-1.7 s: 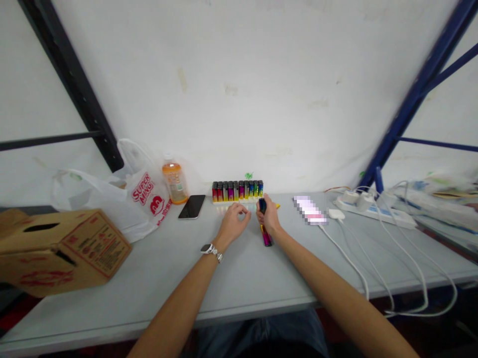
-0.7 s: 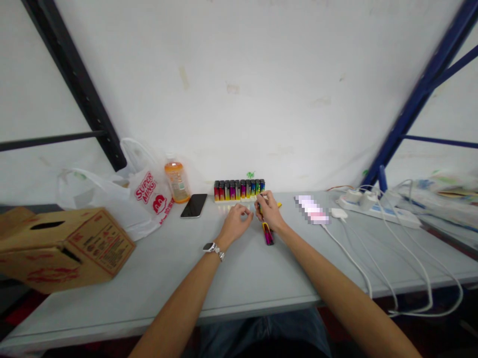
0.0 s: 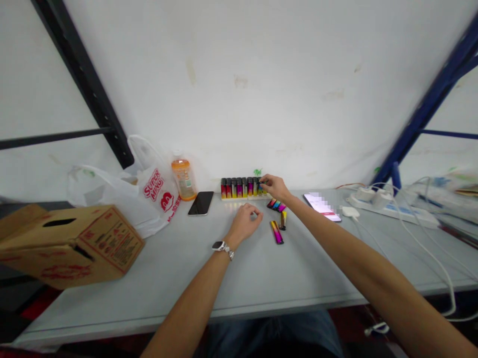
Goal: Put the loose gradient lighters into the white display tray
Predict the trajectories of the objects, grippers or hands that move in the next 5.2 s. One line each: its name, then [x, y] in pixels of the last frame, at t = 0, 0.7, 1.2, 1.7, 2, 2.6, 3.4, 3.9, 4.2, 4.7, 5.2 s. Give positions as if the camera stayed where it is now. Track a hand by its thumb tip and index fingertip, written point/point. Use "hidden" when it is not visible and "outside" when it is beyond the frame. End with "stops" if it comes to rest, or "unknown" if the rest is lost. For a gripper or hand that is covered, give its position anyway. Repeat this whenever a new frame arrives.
purple-yellow gradient lighter: [277, 233] [277, 233] [277, 233] [258, 222] [259, 210] [278, 202] [278, 211] [276, 207] [274, 205] [266, 186] [266, 187]
left hand: [261, 214]/[259, 218] [266, 218]/[264, 220] [279, 225]/[267, 227] [252, 209]/[248, 217] [246, 203]/[243, 210] [251, 204]/[248, 212] [253, 206]/[250, 215] [254, 207]/[251, 216] [254, 208]/[252, 216] [258, 212]/[256, 219] [259, 212]/[256, 219]
right hand: [261, 186]/[260, 183] [264, 184]/[260, 181] [270, 195]/[269, 186] [257, 224]/[266, 225] [259, 212]/[264, 214] [272, 196]/[269, 201] [267, 204]/[272, 216] unknown

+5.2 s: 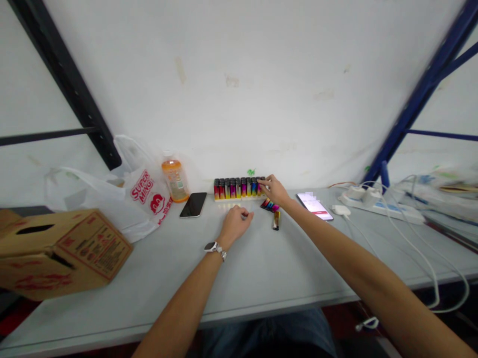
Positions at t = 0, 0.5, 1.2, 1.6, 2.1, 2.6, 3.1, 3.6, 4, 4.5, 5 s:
gray-yellow gradient lighter: [276, 220] [276, 220] [257, 224] [259, 203] [267, 209] [270, 209] [267, 205] [266, 206] [270, 197] [267, 186] [266, 186]
left hand: [252, 213]/[249, 220] [251, 213]/[251, 221] [241, 207]/[243, 214] [243, 209]/[243, 215] [248, 211]/[246, 219] stops
right hand: [261, 186]/[258, 182] [267, 200]/[265, 193] [259, 228]/[261, 222] [251, 202]/[256, 210] [257, 203]/[266, 216] [261, 200]/[268, 214] [256, 201]/[261, 209] [256, 202]/[255, 208] [264, 196]/[265, 196] [266, 184]/[264, 181] [266, 185]/[263, 183]

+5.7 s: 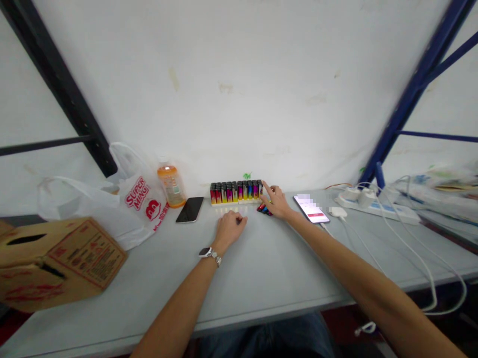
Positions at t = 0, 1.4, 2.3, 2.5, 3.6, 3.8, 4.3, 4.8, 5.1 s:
magenta-yellow gradient lighter: hidden [260, 213] [265, 212] [264, 211] [239, 194] stops
blue-yellow gradient lighter: [266, 210] [266, 210] [253, 215] [253, 215] [231, 221] [233, 222] [243, 217] [255, 211] [257, 212]
left hand: [245, 218]/[243, 224] [244, 216]/[244, 218] [251, 221]/[246, 220] [253, 223]/[248, 220] [238, 225]/[236, 222] [238, 224]/[236, 222] [240, 211]/[238, 209] [233, 201]/[237, 204] [239, 208]/[241, 213]
right hand: [262, 196]/[262, 185] [256, 200]/[256, 216] [264, 200]/[263, 214] [263, 204]/[263, 215] [238, 193]/[236, 191] [239, 193]/[237, 188] [238, 213]/[240, 214] [247, 206]/[251, 218] [249, 207]/[250, 218]

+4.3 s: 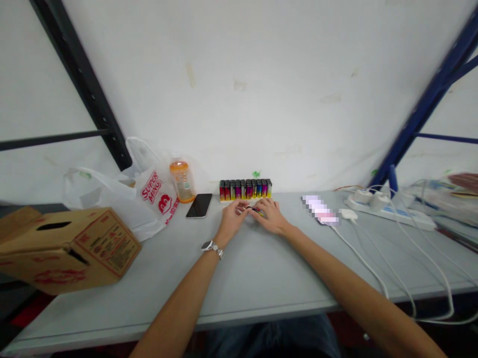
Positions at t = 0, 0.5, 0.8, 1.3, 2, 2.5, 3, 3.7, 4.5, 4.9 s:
blue-yellow gradient lighter: [260, 213] [269, 208] [270, 209] [272, 209] [269, 204] [265, 201] [254, 191] stops
red-yellow gradient lighter: [258, 207] [258, 207] [258, 207] [258, 207] [258, 207] [256, 210] [252, 212] [249, 211] [254, 206] [264, 209]
left hand: [251, 209]/[249, 206] [246, 198]/[248, 201] [251, 205]/[252, 211] [253, 208]/[254, 214] [256, 212]/[256, 208] [251, 216]/[255, 214] [247, 212]/[248, 210] [246, 206]/[246, 206] [253, 204]/[249, 201] [253, 205]/[249, 202]
right hand: [250, 210]/[251, 211] [259, 204]/[262, 215] [261, 205]/[261, 215] [261, 204]/[262, 216] [260, 203]/[264, 200] [263, 198]/[261, 193] [254, 189]/[253, 189] [255, 187]/[253, 188] [257, 191]/[249, 198] [265, 195]/[262, 214]

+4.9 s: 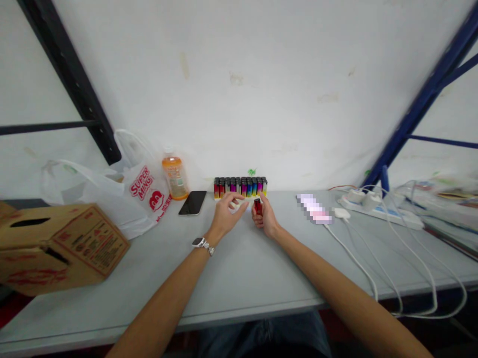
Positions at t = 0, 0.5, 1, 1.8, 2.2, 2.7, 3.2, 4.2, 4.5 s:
red-yellow gradient lighter: [258, 208] [263, 208] [264, 208] [258, 199] [256, 188] stops
left hand: [248, 204]/[244, 200] [246, 213]/[245, 219] [247, 215]/[245, 220] [247, 216]/[245, 221] [246, 217]/[244, 222] [246, 217]/[245, 222] [244, 205]/[243, 199] [247, 196]/[242, 179] [245, 196]/[242, 179]
right hand: [260, 193]/[257, 212] [265, 192]/[260, 211] [265, 193]/[262, 209] [258, 193]/[258, 190] [257, 185]/[255, 184] [256, 186]/[252, 185] [256, 187]/[255, 176] [246, 192]/[247, 179] [246, 191]/[247, 179]

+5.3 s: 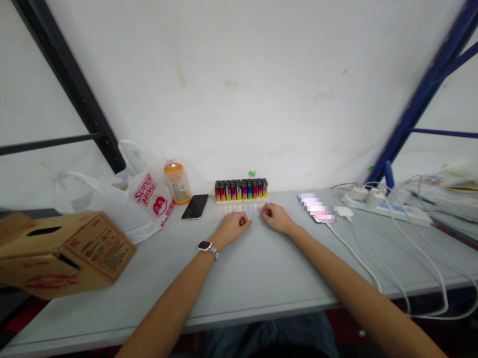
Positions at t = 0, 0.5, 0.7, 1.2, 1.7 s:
white display tray of lighters: [255, 193] [255, 193] [254, 193] [259, 199] [261, 203]
left hand: [251, 221]/[246, 226] [258, 227]/[252, 231] [258, 227]/[252, 231] [255, 216]/[253, 214] [275, 199]/[267, 184]
right hand: [263, 214]/[262, 215] [261, 208]/[262, 198] [259, 207]/[261, 200] [263, 213]/[265, 207] [265, 220]/[268, 212]

